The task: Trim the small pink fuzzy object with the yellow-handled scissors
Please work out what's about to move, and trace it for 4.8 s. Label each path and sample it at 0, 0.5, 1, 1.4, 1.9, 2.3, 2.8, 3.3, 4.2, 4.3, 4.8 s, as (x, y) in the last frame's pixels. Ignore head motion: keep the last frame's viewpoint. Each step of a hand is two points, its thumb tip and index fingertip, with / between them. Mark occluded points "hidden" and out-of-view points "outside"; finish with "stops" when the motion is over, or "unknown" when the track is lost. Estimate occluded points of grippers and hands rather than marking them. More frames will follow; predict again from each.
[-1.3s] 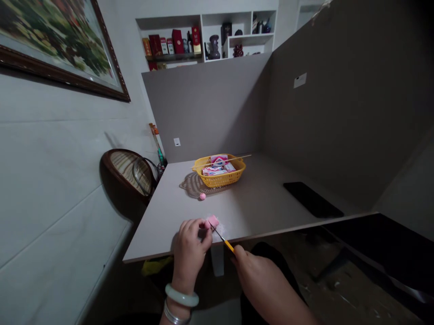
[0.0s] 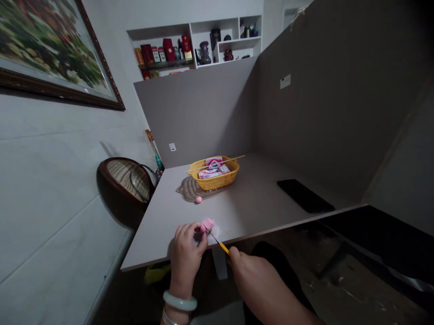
right hand: (240, 262)/(230, 263) (240, 261)/(228, 261) (235, 254)/(231, 260) (237, 257)/(235, 264) (239, 256)/(232, 260) (238, 258)/(230, 262) (245, 269)/(238, 275) (237, 265)/(233, 272) (233, 258)/(227, 263) stops

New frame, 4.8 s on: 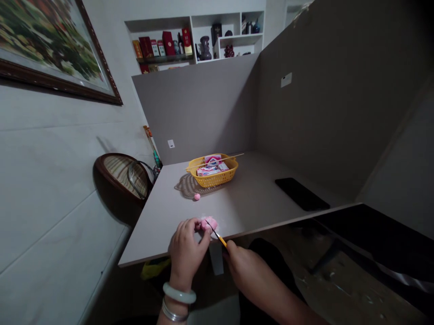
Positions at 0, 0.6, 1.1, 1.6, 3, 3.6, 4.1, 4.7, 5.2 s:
yellow-handled scissors: (219, 237) (219, 236) (217, 235) (225, 245) (221, 238) (216, 233) (221, 238) (223, 239) (218, 232)
right hand: (230, 254)/(226, 261) (231, 254)/(226, 259) (229, 251)/(224, 256) (235, 262)/(233, 270) (236, 256)/(231, 261) (231, 251)/(227, 255) (233, 255)/(230, 260) (236, 255)/(231, 260) (234, 252)/(229, 255)

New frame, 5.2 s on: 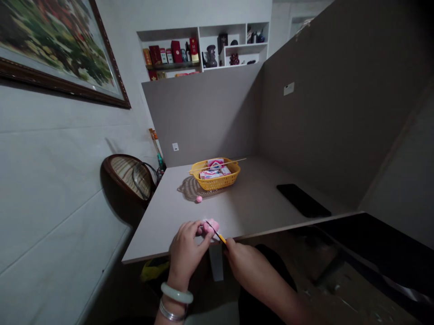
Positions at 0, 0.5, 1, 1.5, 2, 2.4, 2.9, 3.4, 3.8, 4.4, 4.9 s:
yellow-handled scissors: (219, 235) (217, 234) (216, 236) (216, 235) (219, 239) (216, 236) (221, 242) (224, 245) (223, 243) (221, 239) (218, 236)
right hand: (234, 255)/(230, 259) (233, 254)/(228, 256) (228, 253)/(224, 256) (232, 254)/(226, 256) (235, 257)/(228, 259) (233, 256)/(227, 258) (236, 259)/(229, 262) (238, 263)/(232, 267) (238, 261)/(231, 265) (236, 258)/(231, 261) (236, 257)/(229, 259)

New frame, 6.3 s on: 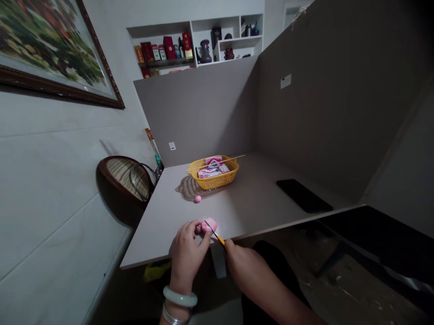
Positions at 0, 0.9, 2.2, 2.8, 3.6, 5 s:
yellow-handled scissors: (218, 237) (219, 238) (219, 237) (219, 235) (225, 244) (219, 236)

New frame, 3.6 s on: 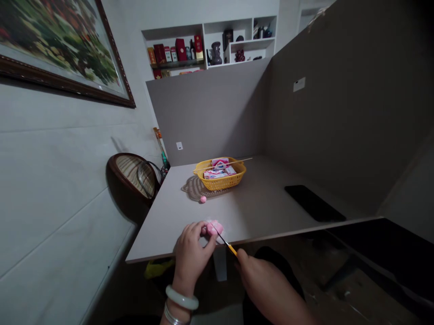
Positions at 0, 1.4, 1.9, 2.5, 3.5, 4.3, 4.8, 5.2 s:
yellow-handled scissors: (229, 246) (222, 237) (222, 237) (220, 237) (221, 236) (226, 242) (220, 236) (222, 237)
right hand: (245, 264)/(237, 266) (238, 258)/(232, 260) (237, 255)/(230, 257) (240, 258)/(232, 261) (237, 257)/(229, 257) (241, 261)/(235, 265) (238, 257)/(232, 260) (240, 258)/(233, 261)

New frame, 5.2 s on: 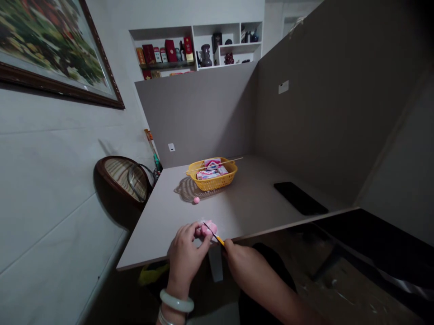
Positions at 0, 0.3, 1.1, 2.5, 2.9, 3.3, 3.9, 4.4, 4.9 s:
yellow-handled scissors: (217, 237) (225, 246) (225, 244) (213, 236) (217, 235) (217, 236) (216, 236) (217, 237) (220, 242)

